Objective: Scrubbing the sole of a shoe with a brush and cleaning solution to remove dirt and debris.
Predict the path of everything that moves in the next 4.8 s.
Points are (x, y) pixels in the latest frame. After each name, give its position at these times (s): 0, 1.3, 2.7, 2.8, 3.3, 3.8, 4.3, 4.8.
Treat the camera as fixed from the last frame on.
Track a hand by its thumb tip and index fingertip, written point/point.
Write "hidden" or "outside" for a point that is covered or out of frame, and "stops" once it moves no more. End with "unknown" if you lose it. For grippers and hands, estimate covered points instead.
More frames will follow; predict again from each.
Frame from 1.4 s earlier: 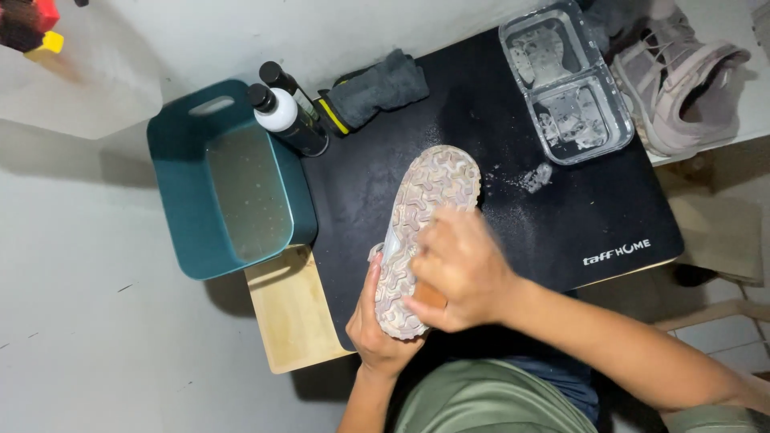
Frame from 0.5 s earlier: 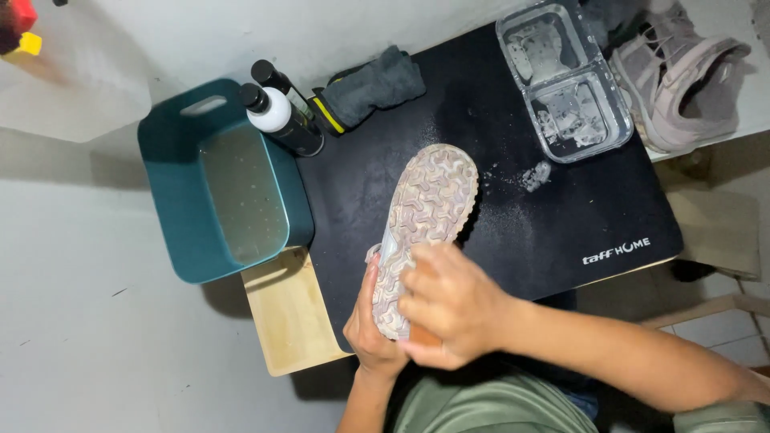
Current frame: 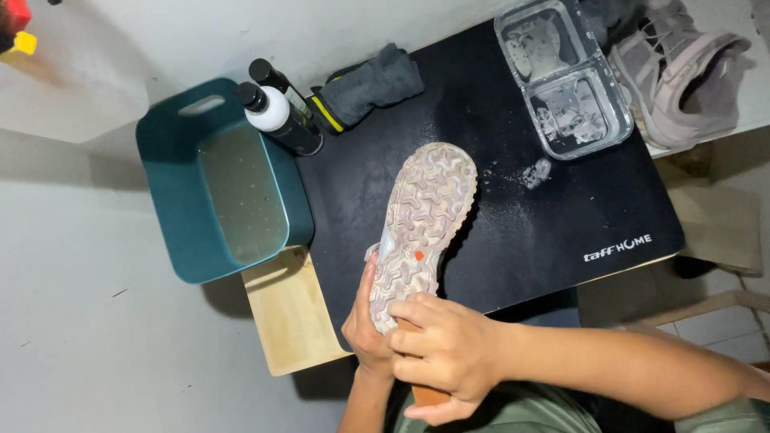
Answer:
pale pink sneaker with treaded sole: (421, 235) (425, 233) (391, 259) (393, 266) (398, 289) (404, 291) (399, 273) (404, 280)
wooden brush with black bristles: (421, 364) (409, 356) (466, 246) (463, 249) (486, 269) (431, 303) (426, 292) (420, 267)
left hand: (401, 293)/(370, 267) (388, 299)/(374, 265) (398, 306)/(344, 264) (398, 314)/(347, 271) (396, 341)/(348, 288) (403, 342)/(359, 289) (397, 339)/(357, 278) (412, 328)/(372, 276)
right hand: (405, 388)/(409, 346) (383, 373)/(403, 339) (451, 269)/(460, 228) (438, 278)/(455, 220) (466, 298)/(496, 223) (428, 321)/(419, 260) (448, 304)/(406, 273) (380, 287)/(401, 254)

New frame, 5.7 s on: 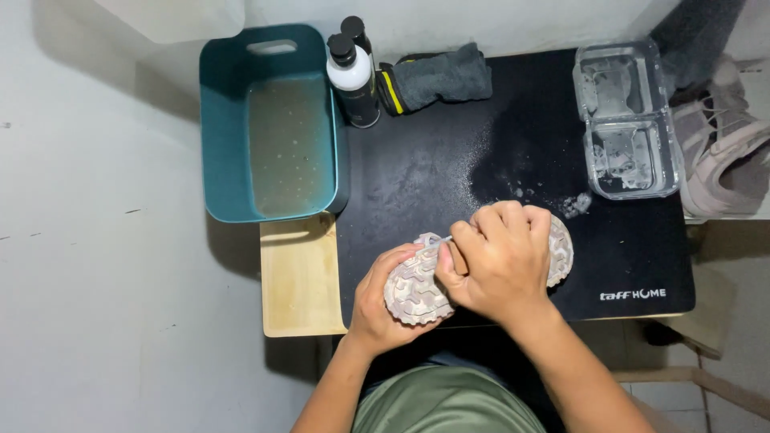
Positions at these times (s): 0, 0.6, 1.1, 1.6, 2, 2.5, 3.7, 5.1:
pale pink sneaker with treaded sole: (440, 267) (474, 258) (475, 263) (487, 263) (496, 252) (488, 262) (463, 256) (479, 271)
wooden brush with black bristles: (462, 256) (398, 299) hidden hidden hidden hidden (560, 287) (447, 344)
left hand: (442, 306)/(412, 254) (391, 276)/(414, 250) (408, 294)/(411, 257) (441, 313)/(404, 262) (424, 320)/(408, 260) (443, 311)/(416, 260) (450, 311)/(394, 265) (452, 328)/(421, 276)
right hand: (433, 255)/(449, 250) (359, 355)/(379, 337) (363, 335)/(382, 324) (383, 262)/(411, 255) (398, 292)/(421, 284) (423, 287)/(442, 271) (591, 284)/(560, 255) (435, 351)/(450, 309)

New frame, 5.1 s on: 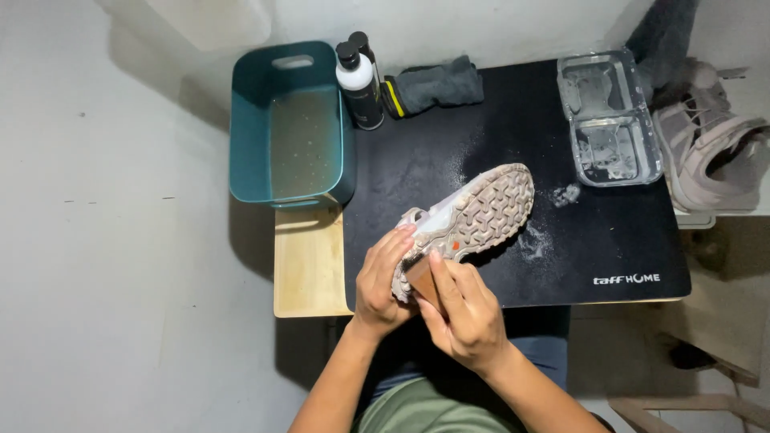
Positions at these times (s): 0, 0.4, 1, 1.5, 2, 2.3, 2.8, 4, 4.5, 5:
pale pink sneaker with treaded sole: (461, 229) (465, 214) (466, 220) (463, 214) (461, 218) (464, 217) (466, 213) stops
wooden brush with black bristles: (428, 284) (416, 264) (431, 293) (461, 287) (471, 280) (449, 275) (458, 277) (410, 298) (409, 307) (420, 306)
left hand: (437, 280)/(410, 235) (407, 266)/(410, 232) (423, 268)/(413, 232) (437, 276)/(414, 231) (440, 275)/(409, 228) (439, 272)/(409, 228) (440, 276)/(414, 230) (417, 259)/(408, 227) (416, 255)/(407, 226) (425, 256)/(406, 225)
right hand: (419, 294)/(430, 251) (412, 280)/(422, 237) (429, 299)/(428, 256) (448, 295)/(453, 247) (458, 283)/(465, 236) (446, 286)/(445, 241) (451, 288)/(452, 243) (413, 312)/(415, 273) (404, 320)/(413, 282) (426, 316)/(423, 284)

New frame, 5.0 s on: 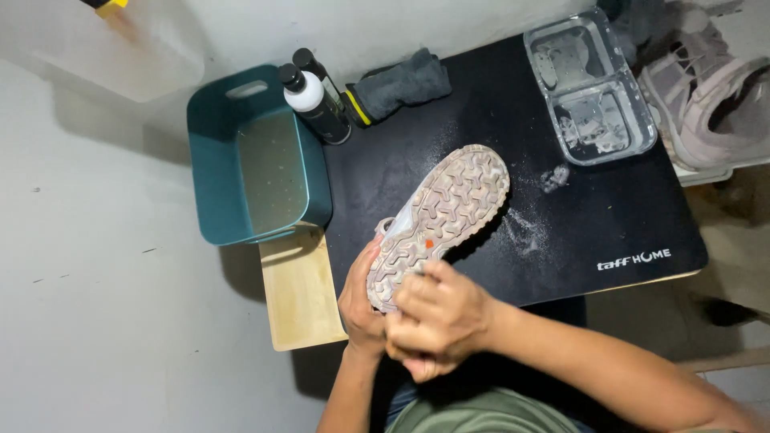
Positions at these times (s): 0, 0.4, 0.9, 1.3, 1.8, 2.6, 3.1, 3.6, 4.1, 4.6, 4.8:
wooden brush with black bristles: (398, 343) (409, 325) (421, 303) (413, 327) (414, 361) (469, 213) (459, 217) (459, 228) (463, 229) (471, 211) hidden
left hand: (402, 283)/(377, 252) (415, 296)/(376, 253) (413, 288)/(376, 251) (407, 282)/(376, 251) (410, 282)/(377, 252) (431, 288)/(380, 250) (427, 288)/(381, 253) (429, 290)/(381, 254) (430, 287)/(381, 254) (434, 295)/(382, 256) (399, 280)/(377, 254)
right hand: (405, 354)/(400, 316) (395, 363)/(393, 327) (415, 307)/(423, 278) (405, 326)/(414, 292) (409, 371)/(411, 334) (449, 233)/(469, 207) (439, 250)/(459, 218) (438, 255)/(460, 232) (443, 257)/(463, 229) (450, 238)/(471, 212) (407, 352)/(420, 332)

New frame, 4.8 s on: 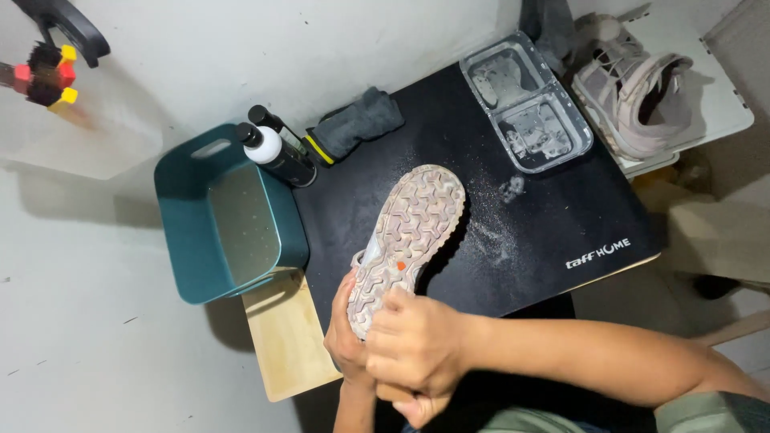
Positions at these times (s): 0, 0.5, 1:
left hand: (375, 307)/(351, 286) (367, 308)/(352, 286) (360, 315)/(354, 286)
right hand: (386, 378)/(398, 355) (388, 372)/(397, 348) (369, 351)/(379, 322)

